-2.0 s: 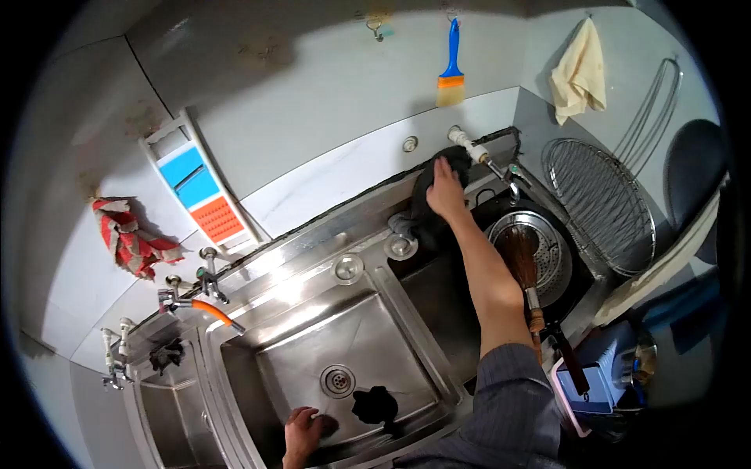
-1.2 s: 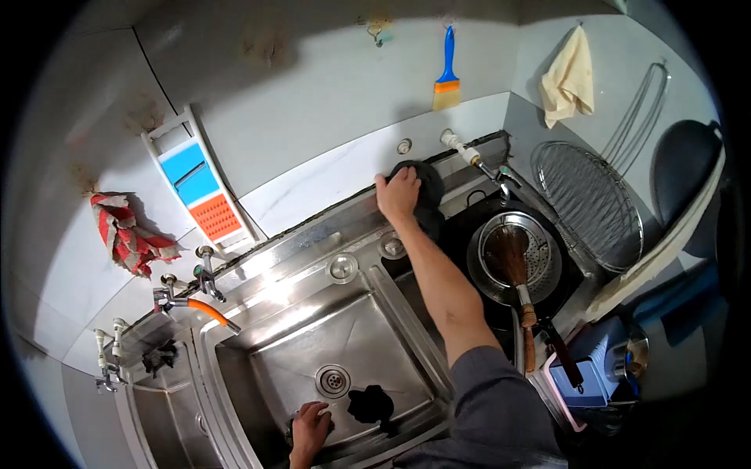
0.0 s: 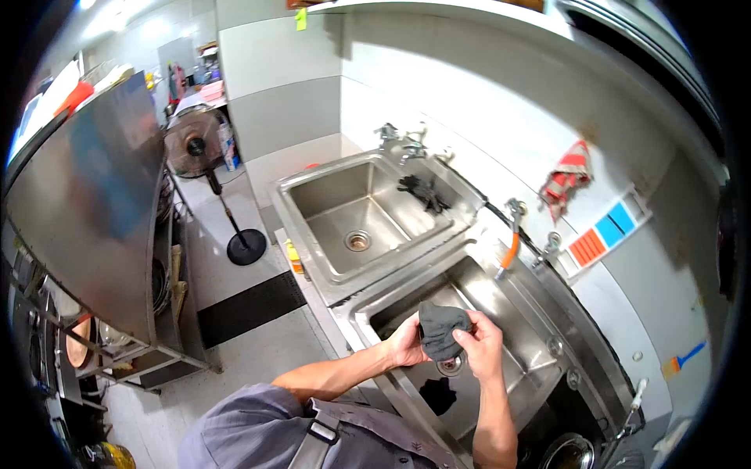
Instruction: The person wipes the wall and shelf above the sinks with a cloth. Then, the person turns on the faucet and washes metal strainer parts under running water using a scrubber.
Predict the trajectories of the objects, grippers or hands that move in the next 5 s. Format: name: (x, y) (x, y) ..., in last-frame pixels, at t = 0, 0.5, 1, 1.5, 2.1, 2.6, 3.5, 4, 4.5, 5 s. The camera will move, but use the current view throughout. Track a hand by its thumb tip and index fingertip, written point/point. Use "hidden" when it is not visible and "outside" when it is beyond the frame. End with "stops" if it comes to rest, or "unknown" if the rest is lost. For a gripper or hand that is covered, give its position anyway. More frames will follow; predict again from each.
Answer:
dark teal cleaning cloth: (442, 329) (337, 267) (280, 224) (279, 170) (285, 130) (373, 51) (361, 122) (363, 83) (359, 138) (348, 48)
left hand: (433, 308)/(457, 319) (335, 254)/(347, 254) (265, 230)/(272, 212) (267, 172)/(267, 161) (273, 134)/(277, 124) (262, 55)/(265, 46) (271, 54)/(274, 42) (265, 56)/(268, 46) (267, 56)/(269, 45) (272, 57)/(276, 42)
right hand: (456, 333)/(457, 316) (323, 290)/(348, 255) (290, 226)/(293, 226) (301, 167)/(285, 165) (301, 131)/(293, 127) (375, 42)/(383, 42) (355, 130)/(357, 128) (360, 93)/(357, 86) (356, 143)/(358, 144) (343, 57)/(342, 52)

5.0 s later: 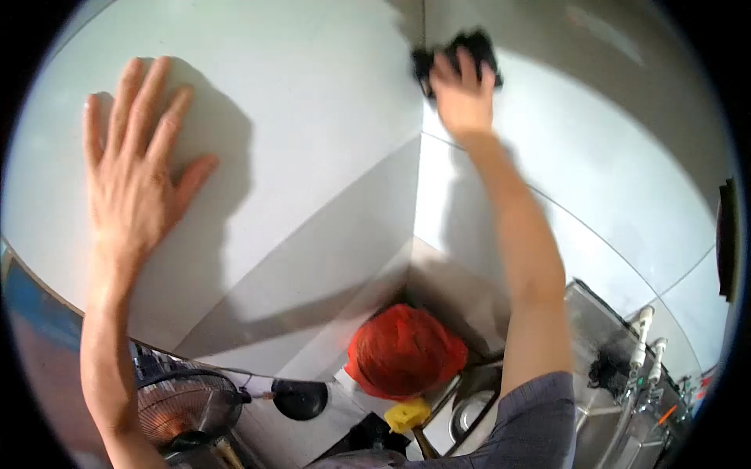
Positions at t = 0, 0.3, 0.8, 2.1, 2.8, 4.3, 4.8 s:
dark teal cleaning cloth: (455, 62) (431, 198) (283, 86) hidden hidden (208, 328) (278, 255)
left hand: (205, 161)/(193, 86) (211, 170)/(188, 89) (165, 168)/(160, 139) unknown
right hand: (444, 89)/(434, 71) (423, 207)/(419, 199) (245, 131)/(287, 89) unknown

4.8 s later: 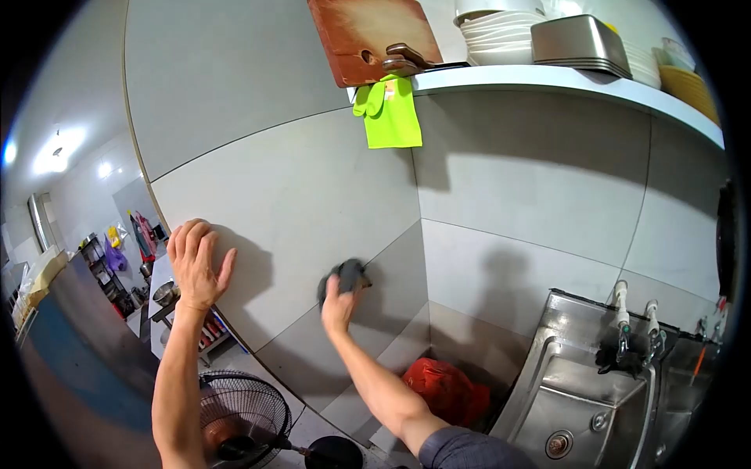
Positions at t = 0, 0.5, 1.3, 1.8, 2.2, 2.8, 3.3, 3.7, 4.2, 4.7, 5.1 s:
dark teal cleaning cloth: (344, 283) (311, 286) (299, 302) (392, 234) (349, 338) (282, 236) (313, 381) (298, 331) (389, 321) (322, 426) (354, 423)
left hand: (229, 251)/(216, 233) (222, 255)/(207, 251) (213, 253)/(207, 252) (222, 248)/(219, 244) (222, 247)/(218, 245) (216, 245)/(213, 233) (226, 250)/(216, 234) (218, 245)/(216, 235) (169, 250)/(180, 229) (207, 246)/(209, 226) (224, 248)/(220, 246)
right hand: (327, 280)/(346, 270) (322, 261)/(314, 243) (299, 289)/(297, 268) (390, 219)/(396, 212) (343, 335)/(363, 325) (270, 234)/(274, 211) (304, 399)/(298, 398) (293, 336)/(287, 328) (391, 308)/(400, 304) (327, 415)/(332, 415) (377, 414)/(356, 407)

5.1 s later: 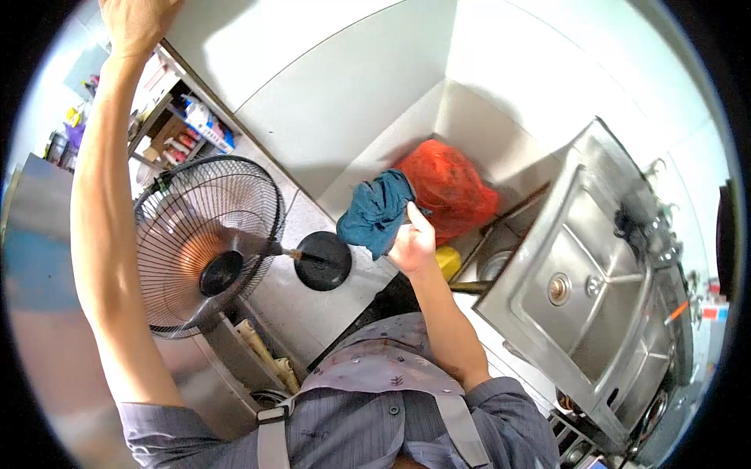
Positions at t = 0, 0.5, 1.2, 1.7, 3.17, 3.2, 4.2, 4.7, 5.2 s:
dark teal cleaning cloth: (375, 212) (516, 334) (571, 423) (617, 423) (637, 387) (637, 385) (647, 383) (648, 379) (654, 377)
small black rag: hidden (611, 395) (611, 395) (611, 395) (611, 395) (611, 395) (611, 395) (604, 381) (621, 404)
left hand: outside (571, 198)/(555, 158) (586, 438)/(582, 434) (635, 428)/(634, 423) (665, 396)/(664, 385) (664, 395)/(663, 384) (674, 396)/(674, 380) (674, 392)/(675, 376) (679, 391)/(681, 376)
right hand: (408, 199)/(378, 189) (578, 379)/(562, 344) (592, 443)/(599, 430) (640, 427)/(641, 420) (692, 303)/(698, 294) (693, 295)/(699, 287) (616, 379)/(623, 370) (599, 387)/(603, 371) (621, 398)/(619, 388)

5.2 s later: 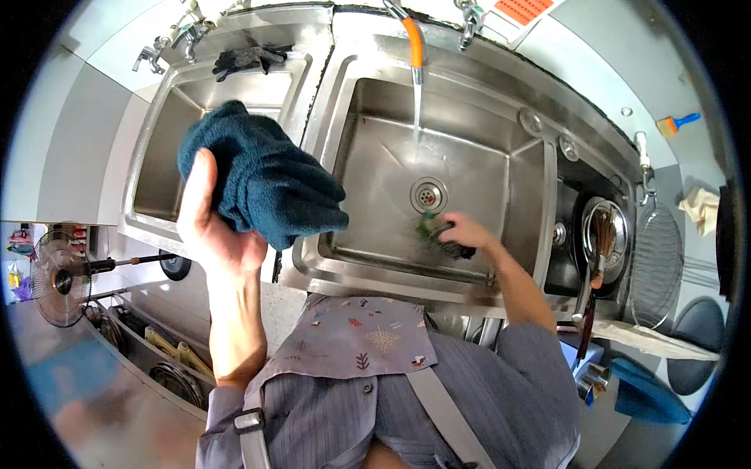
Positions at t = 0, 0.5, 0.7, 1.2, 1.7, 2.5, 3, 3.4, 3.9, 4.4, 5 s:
dark teal cleaning cloth: (261, 174) (239, 160) (205, 160) (108, 186) (141, 174) (191, 196) stops
small black rag: (462, 247) (460, 268) (408, 245) (419, 208) (277, 169) (271, 196) stops
green pad and steel wool scrubber: (439, 233) (435, 257) (383, 237) (402, 185) (248, 159) (242, 217) stops
faucet with orange hose: (399, 12) (399, 12) (399, 12) (399, 12) (399, 12) (399, 12) (399, 12) (399, 12) outside outside outside
left hand: (192, 160)/(230, 120) (135, 166)/(185, 105) (99, 164)/(131, 112) (40, 194)/(53, 174) (104, 161)/(107, 164) (158, 199)/(160, 201) stops
right hand: (442, 239)/(435, 224) (447, 267)/(439, 252) (393, 245)/(384, 227) (401, 183)/(398, 169) (208, 175)/(217, 148) (132, 73)/(154, 59) (148, 54)/(167, 41) (238, 22)/(249, 11) outside (295, 5)/(315, 1) (166, 53)/(206, 37)

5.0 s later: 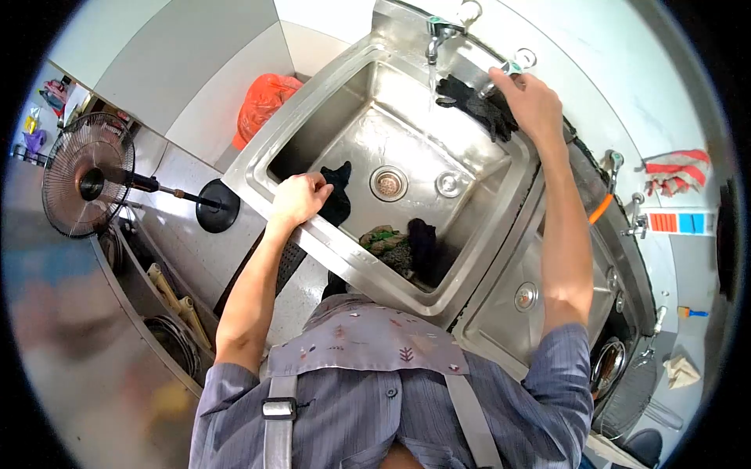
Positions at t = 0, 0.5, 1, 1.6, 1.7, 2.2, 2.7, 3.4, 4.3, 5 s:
round metal drain strainer: (388, 183) (388, 183) (388, 182) (414, 162) stops
right hand: (492, 74)/(517, 93) (465, 122)/(483, 137) (377, 205)/(385, 185) (417, 171)/(420, 175) (413, 175)/(418, 178) (399, 253)/(408, 250) (433, 288)/(433, 281) (438, 294)/(438, 287) (434, 281)/(436, 274) (438, 39)/(450, 29)

